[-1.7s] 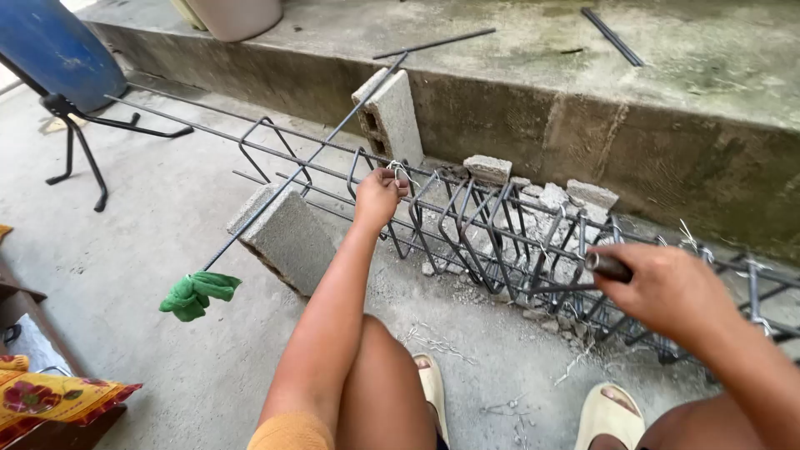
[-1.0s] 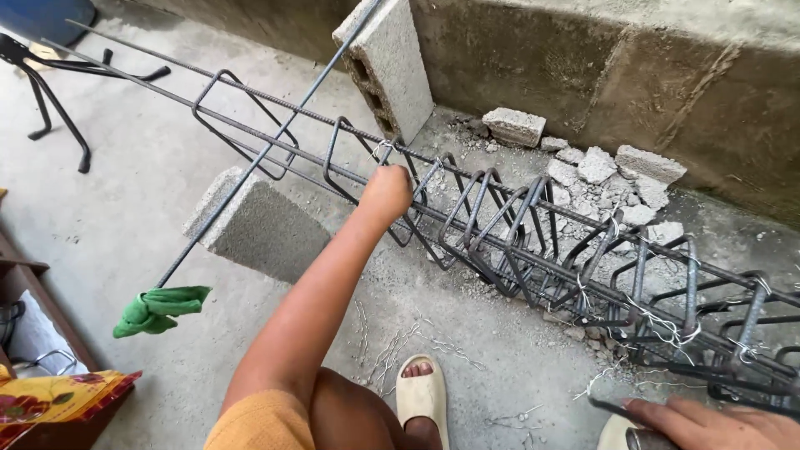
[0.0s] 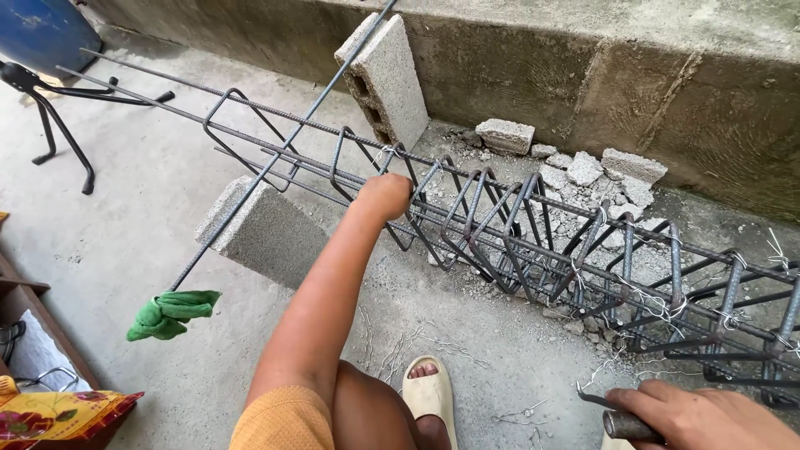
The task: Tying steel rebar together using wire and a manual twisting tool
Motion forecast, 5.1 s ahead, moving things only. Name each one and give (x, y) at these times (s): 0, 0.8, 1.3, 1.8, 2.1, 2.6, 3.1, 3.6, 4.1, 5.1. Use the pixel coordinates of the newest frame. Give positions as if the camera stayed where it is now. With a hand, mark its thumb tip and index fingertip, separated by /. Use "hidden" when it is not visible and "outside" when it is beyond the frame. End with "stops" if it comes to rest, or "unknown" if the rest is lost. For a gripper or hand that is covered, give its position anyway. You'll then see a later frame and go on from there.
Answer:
T-handled metal wire twisting hook: (631, 414) (637, 418) (649, 427) (642, 302) (506, 235) (495, 214) (476, 218) (467, 283) (447, 293) (412, 275)
left hand: (400, 196)/(400, 198) (404, 214)/(398, 202) (399, 199)/(397, 201) (401, 205)/(401, 200) (402, 203)/(403, 197) (406, 205)/(405, 202) (408, 206)/(404, 201) (405, 205)/(409, 197) (433, 229)/(429, 238) (422, 208)/(427, 222)
right hand: (631, 440)/(616, 399) (645, 448)/(622, 400) outside/(638, 407) (666, 332)/(657, 279) (534, 245)/(525, 237) (516, 222)/(513, 215) (506, 228)/(489, 225) (482, 322)/(468, 309) (438, 339)/(439, 330) (397, 380)/(375, 351)

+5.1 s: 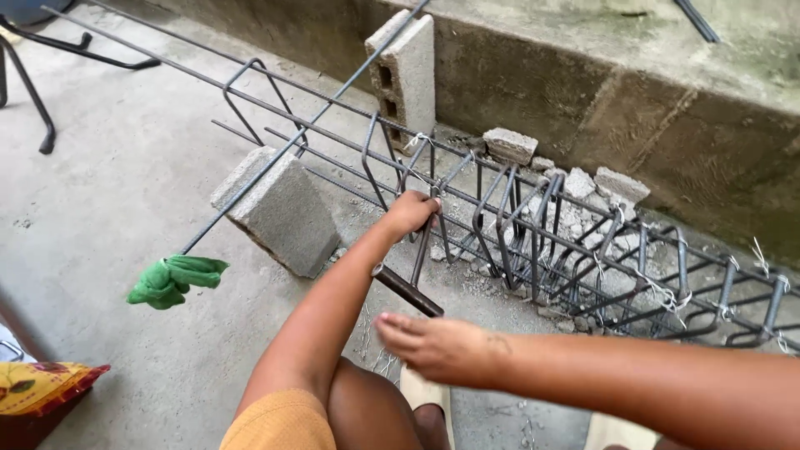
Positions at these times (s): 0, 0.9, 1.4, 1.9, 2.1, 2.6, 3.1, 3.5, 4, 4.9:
T-handled metal wire twisting hook: (416, 269) (408, 283) (391, 273) (335, 226) (338, 191) (404, 92) (534, 95) (563, 193) (529, 266) (449, 269)
short silver tie wire: (434, 188) hidden hidden hidden hidden (431, 186) (447, 187) (431, 195) (441, 214) (441, 195)
left hand: (436, 205)/(437, 219) (445, 198)/(437, 213) (396, 168)/(420, 191) (367, 200)/(363, 205) (353, 210)/(356, 217) (341, 227)/(344, 227) (350, 218)/(353, 218) (359, 211)/(359, 211) (396, 207)/(390, 208) (363, 221)/(358, 224)
right hand: (417, 362)/(396, 332) (400, 293)/(410, 252) (400, 277)/(408, 245) (343, 238)/(352, 199) (327, 217)/(352, 177) (361, 71)/(409, 68) (553, 35)/(572, 72) (622, 169)/(595, 201) (587, 274)/(550, 284) (469, 280)/(448, 288)

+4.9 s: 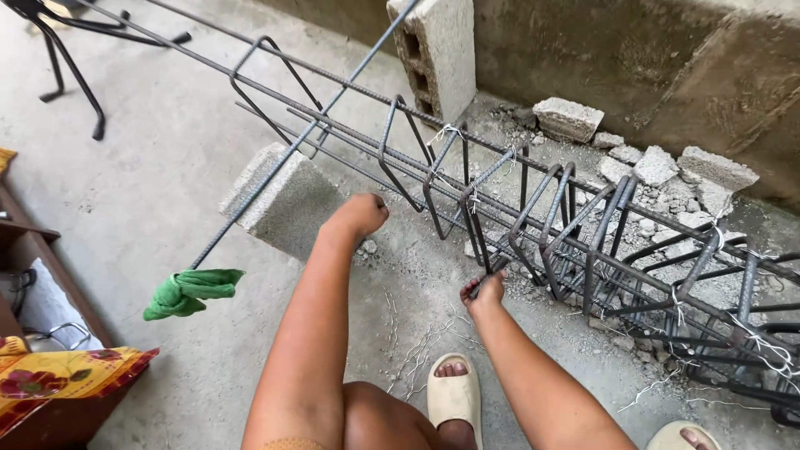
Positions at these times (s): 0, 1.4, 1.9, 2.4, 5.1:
T-handled metal wire twisting hook: (484, 260) (505, 304) (647, 430) outside outside
short silver tie wire: (470, 195) hidden (593, 255) stops
left hand: (386, 214)/(381, 216) (484, 215)/(476, 212) outside (691, 383)/(693, 353) unknown
right hand: (506, 273)/(483, 280) (504, 319)/(515, 326) outside/(695, 443) outside outside

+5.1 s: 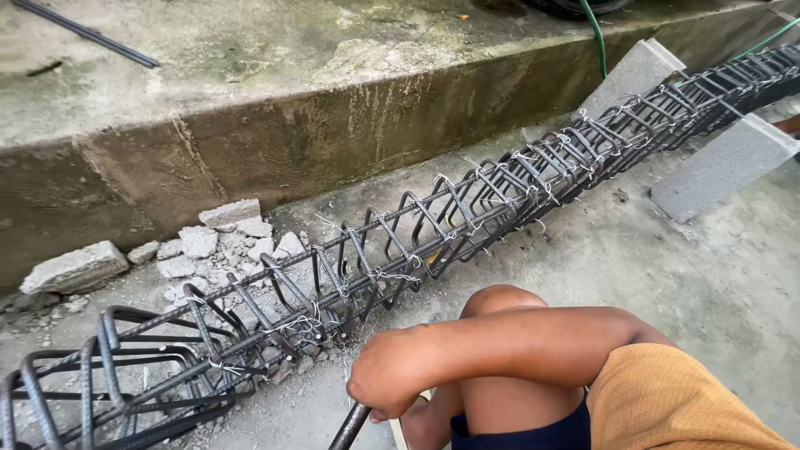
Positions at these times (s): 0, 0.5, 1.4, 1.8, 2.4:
T-handled metal wire twisting hook: (352, 423) (345, 430) (326, 438) (349, 398) (348, 410)
bent silver tie wire: hidden hidden hidden (199, 402) outside
right hand: (383, 417)/(391, 390) (377, 411)/(377, 392) (311, 448)/(322, 423) (341, 408)/(351, 390) (350, 426)/(367, 394)

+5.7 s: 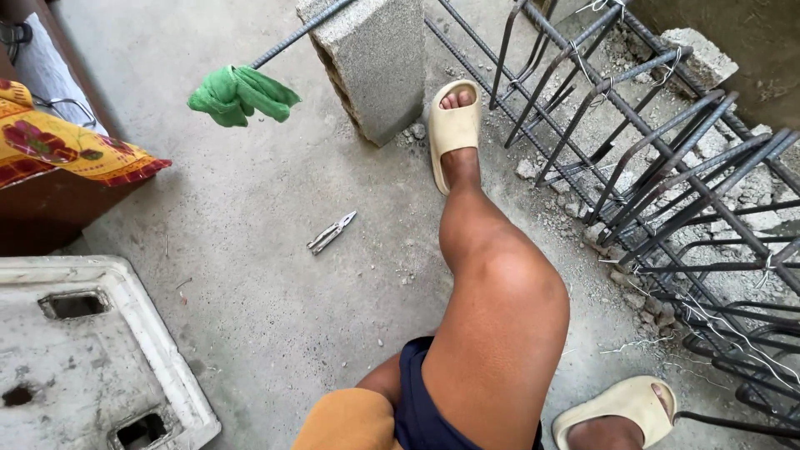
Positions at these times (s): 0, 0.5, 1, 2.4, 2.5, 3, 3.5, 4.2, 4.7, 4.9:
T-handled metal wire twisting hook: hidden hidden outside outside outside outside outside (789, 401) outside outside
left hand: (445, 266)/(443, 256) (462, 199)/(473, 188) outside outside outside outside outside (799, 296)/outside outside outside

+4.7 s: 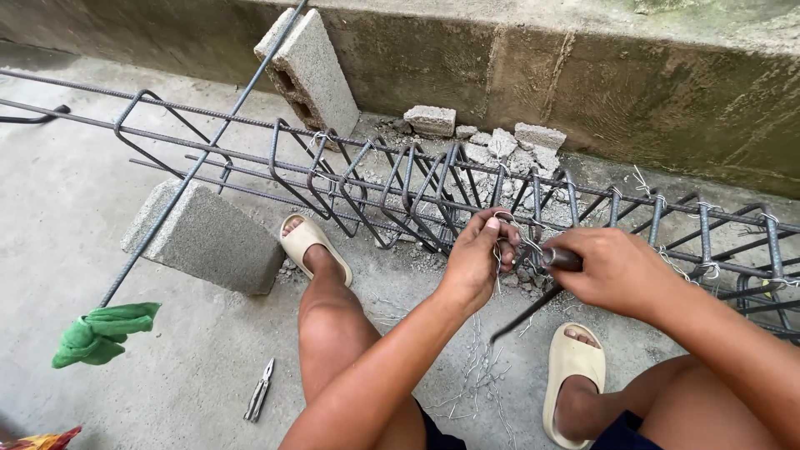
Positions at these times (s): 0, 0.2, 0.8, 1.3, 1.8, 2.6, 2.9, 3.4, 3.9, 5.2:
T-handled metal wire twisting hook: (554, 285) (556, 291) (572, 259) (573, 264) (575, 267) (566, 264) (571, 272) (562, 264) (581, 266) (532, 240)
bent silver tie wire: (510, 233) (517, 235) (424, 167) (426, 187) (422, 187) (428, 193) (423, 197) (428, 203) hidden hidden
left hand: (496, 222)/(509, 212) (503, 225)/(515, 215) (423, 185)/(425, 185) (422, 192)/(426, 202) (424, 205)/(420, 215) (424, 198)/(434, 213) (424, 205)/(422, 219) (432, 212)/(425, 225) (415, 210)/(413, 213) (438, 211)/(404, 198)
right hand: (560, 270)/(556, 263) (558, 272)/(570, 272) (564, 246)/(586, 244) (568, 257)/(575, 252) (570, 259)/(575, 255) (557, 260)/(564, 254) (562, 265)/(568, 257) (576, 277)/(576, 269) (604, 264)/(592, 260) (563, 259)/(545, 248)

